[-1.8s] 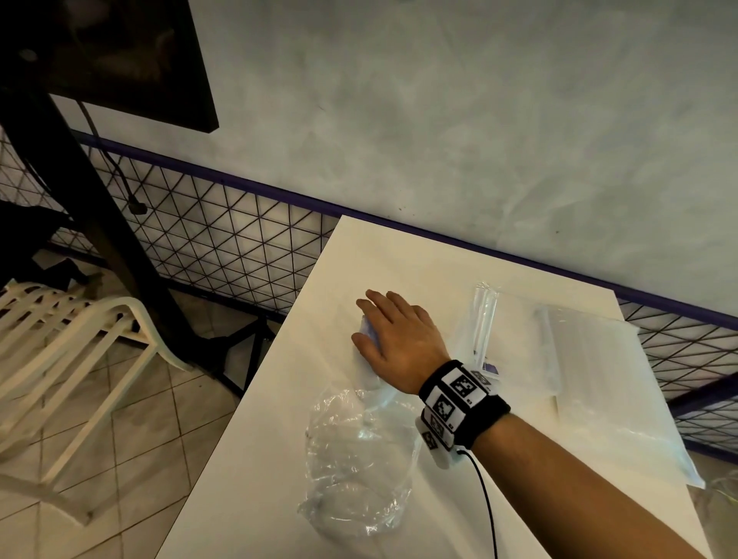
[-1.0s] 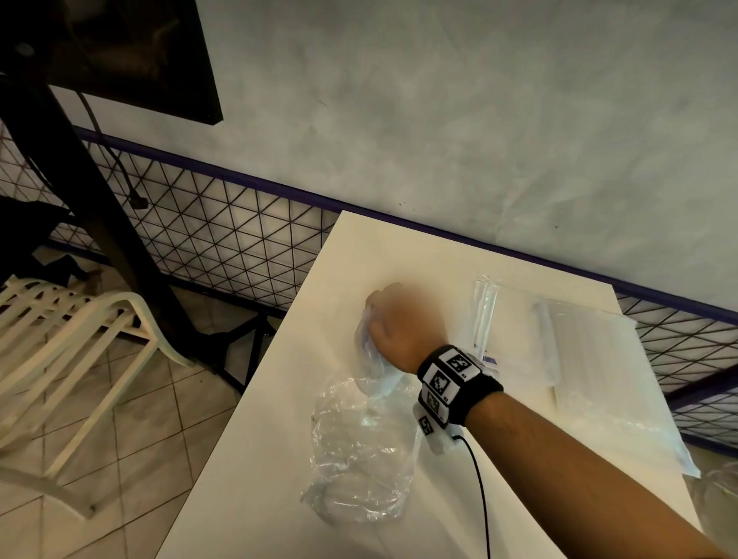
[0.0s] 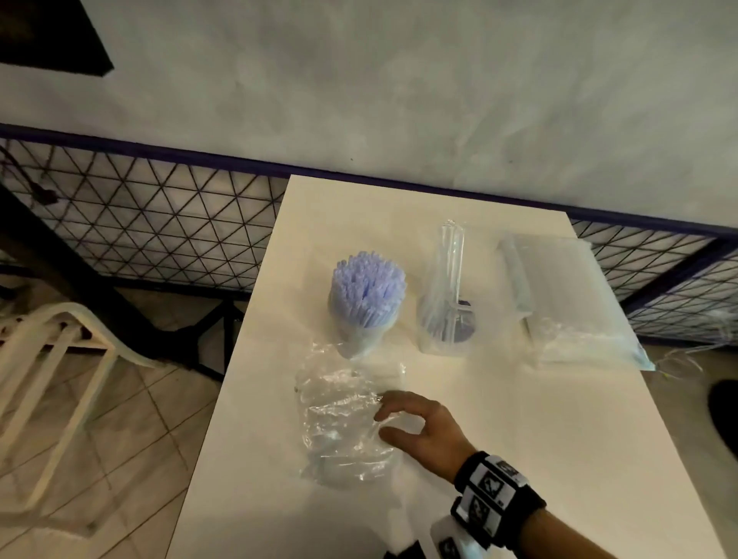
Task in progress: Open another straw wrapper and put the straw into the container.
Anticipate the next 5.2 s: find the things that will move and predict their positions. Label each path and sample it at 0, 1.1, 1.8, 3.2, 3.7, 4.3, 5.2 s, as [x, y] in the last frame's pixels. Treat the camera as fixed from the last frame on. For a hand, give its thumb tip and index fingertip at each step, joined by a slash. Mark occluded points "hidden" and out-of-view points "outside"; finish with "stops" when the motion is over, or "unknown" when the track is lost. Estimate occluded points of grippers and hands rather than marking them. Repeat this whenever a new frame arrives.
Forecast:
plastic pack of clear wrapped straws: [570, 302] [570, 302] [570, 302] hidden hidden [469, 409] [463, 384]

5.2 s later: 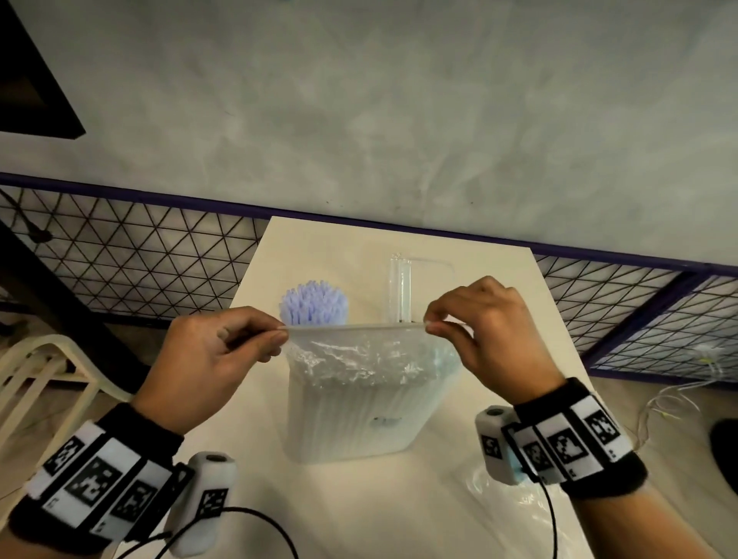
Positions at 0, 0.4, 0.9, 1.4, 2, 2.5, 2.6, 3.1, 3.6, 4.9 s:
plastic pack of clear wrapped straws: [364, 392] [363, 384] [367, 384] [371, 420] [366, 423] [364, 404] [367, 403] [360, 402] [358, 395] [352, 388]
left hand: [284, 337]/[288, 335] [263, 330]/[266, 323] [317, 351]/[339, 332] [308, 401]/[350, 368] [316, 474]/[335, 384] [321, 427]/[303, 388] [320, 436]/[308, 404] [320, 416]/[284, 424] [326, 450]/[298, 427] [340, 449]/[319, 371]
right hand: [428, 322]/[430, 326] [474, 314]/[476, 316] [448, 359]/[400, 350] [437, 406]/[393, 366] [422, 394]/[414, 386] [431, 459]/[425, 391] [424, 442]/[433, 396] [409, 421]/[439, 411] [394, 447]/[409, 410] [389, 431]/[409, 396]

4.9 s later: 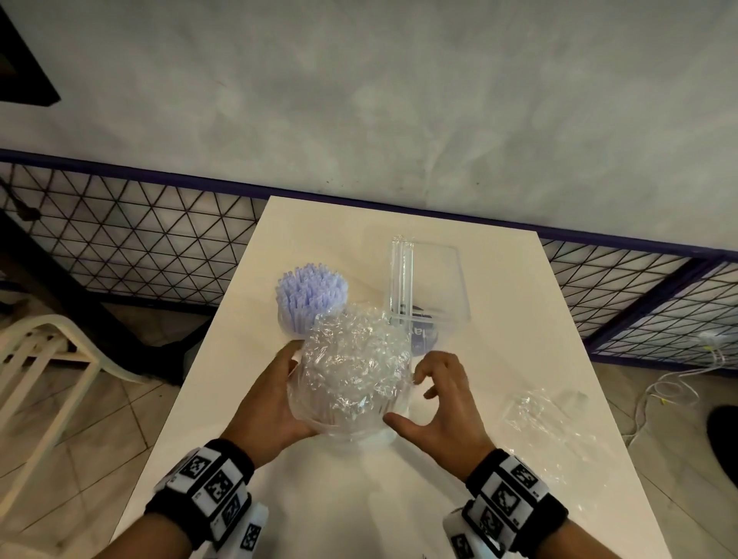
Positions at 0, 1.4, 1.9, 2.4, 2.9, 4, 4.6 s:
plastic pack of clear wrapped straws: [351, 375] [350, 387] [341, 392] [338, 382] [337, 385] [345, 386] [345, 385]
bunch of clear wrapped straws: hidden hidden hidden [417, 373] [432, 372] [471, 225] [424, 296]
left hand: [338, 436]/[317, 357] [335, 467]/[321, 387] [336, 472]/[317, 411] [339, 451]/[320, 409] [346, 453]/[327, 400] [354, 465]/[317, 381] [355, 470]/[325, 395]
right hand: [388, 418]/[409, 384] [359, 451]/[360, 412] [377, 407]/[382, 362] [393, 369]/[406, 363] [385, 371]/[383, 345] [451, 171]/[455, 171] [427, 322]/[393, 291]

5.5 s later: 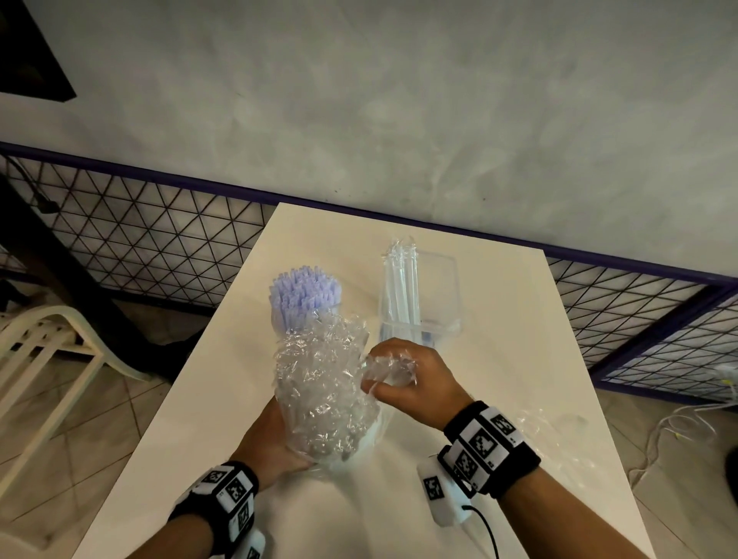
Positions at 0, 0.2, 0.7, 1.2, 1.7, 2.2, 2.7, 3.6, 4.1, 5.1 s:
bunch of clear wrapped straws: [386, 375] [395, 359] [417, 303] [520, 160] [411, 301] hidden hidden hidden hidden hidden
bunch of clear wrapped straws: hidden hidden hidden hidden hidden hidden hidden [399, 378] [420, 326] [415, 301]
left hand: [323, 470]/[309, 396] [325, 468]/[307, 398] [327, 467]/[307, 396] [331, 468]/[308, 395] [331, 468]/[304, 396] [331, 464]/[304, 403] [326, 468]/[304, 398] [339, 473]/[311, 399] [336, 469]/[312, 399] [331, 467]/[298, 401]
right hand: [362, 381]/[367, 362] [371, 365]/[375, 351] [399, 301]/[408, 278] [506, 145]/[516, 127] [398, 275]/[417, 213] [398, 257]/[387, 241] [430, 338]/[376, 325] [381, 385]/[388, 385] [409, 316]/[412, 303] [413, 282]/[412, 234]

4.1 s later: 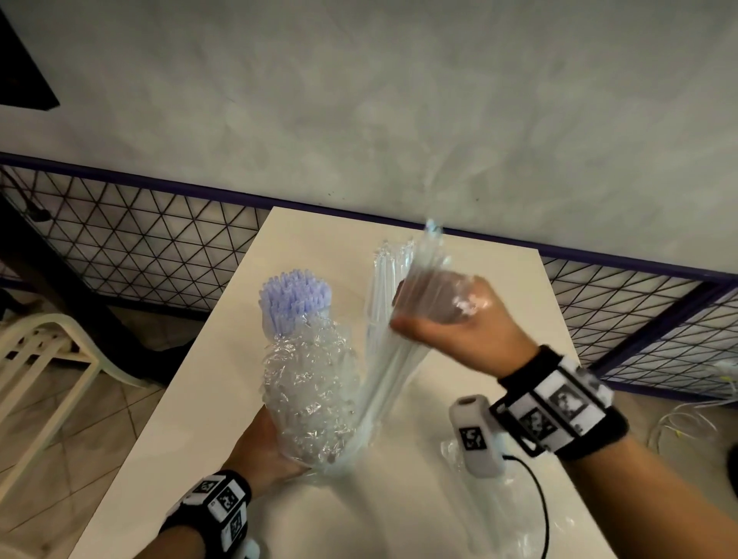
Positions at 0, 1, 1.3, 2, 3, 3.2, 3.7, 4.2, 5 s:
bunch of clear wrapped straws: [406, 328] [406, 302] hidden hidden hidden hidden hidden hidden hidden
bunch of clear wrapped straws: hidden hidden hidden hidden hidden hidden [359, 373] [367, 364] [395, 353]
left hand: [328, 473]/[304, 403] [323, 471]/[291, 406] [319, 464]/[289, 412] [321, 468]/[299, 409] stops
right hand: [394, 319]/[396, 305] [403, 284]/[402, 236] [376, 267]/[376, 218] [413, 372]/[374, 390] [360, 395]/[363, 352] [351, 395]/[354, 334] [335, 398]/[345, 374] [339, 375]/[349, 366] [368, 349]/[389, 343]

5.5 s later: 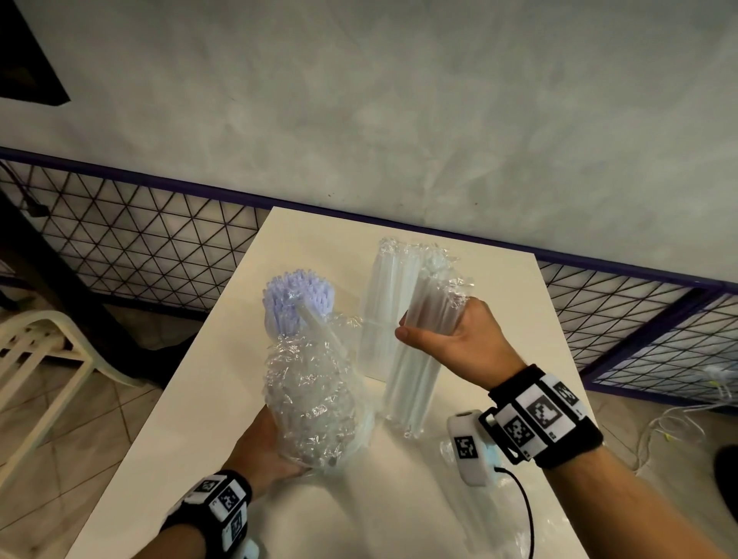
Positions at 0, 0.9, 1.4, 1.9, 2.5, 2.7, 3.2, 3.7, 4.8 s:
plastic pack of clear wrapped straws: [312, 395] [313, 398] [312, 394] [313, 395] [314, 397] [313, 397] [312, 401] [311, 411] [314, 413]
clear plastic container: [392, 325] [392, 325] [392, 325] [397, 322] [387, 322] [387, 321] [388, 310] stops
bunch of clear wrapped straws: [424, 346] [367, 315] [442, 238] [402, 304] hidden hidden hidden hidden hidden
bunch of clear wrapped straws: hidden hidden hidden hidden hidden hidden hidden [345, 367] [386, 275]
left hand: [320, 475]/[302, 404] [318, 473]/[298, 402] [322, 477]/[295, 410] [321, 475]/[289, 416] [304, 465]/[281, 416] [315, 471]/[286, 421] [322, 474]/[289, 429] [310, 473]/[300, 438] [252, 454]/[244, 435]
right hand: [396, 326]/[417, 333] [336, 308]/[355, 303] [427, 213]/[434, 203] [394, 292]/[406, 235] [388, 261]/[381, 231] [386, 272]/[383, 238] [345, 353]/[304, 322] [324, 376]/[316, 352] [381, 236]/[381, 225]

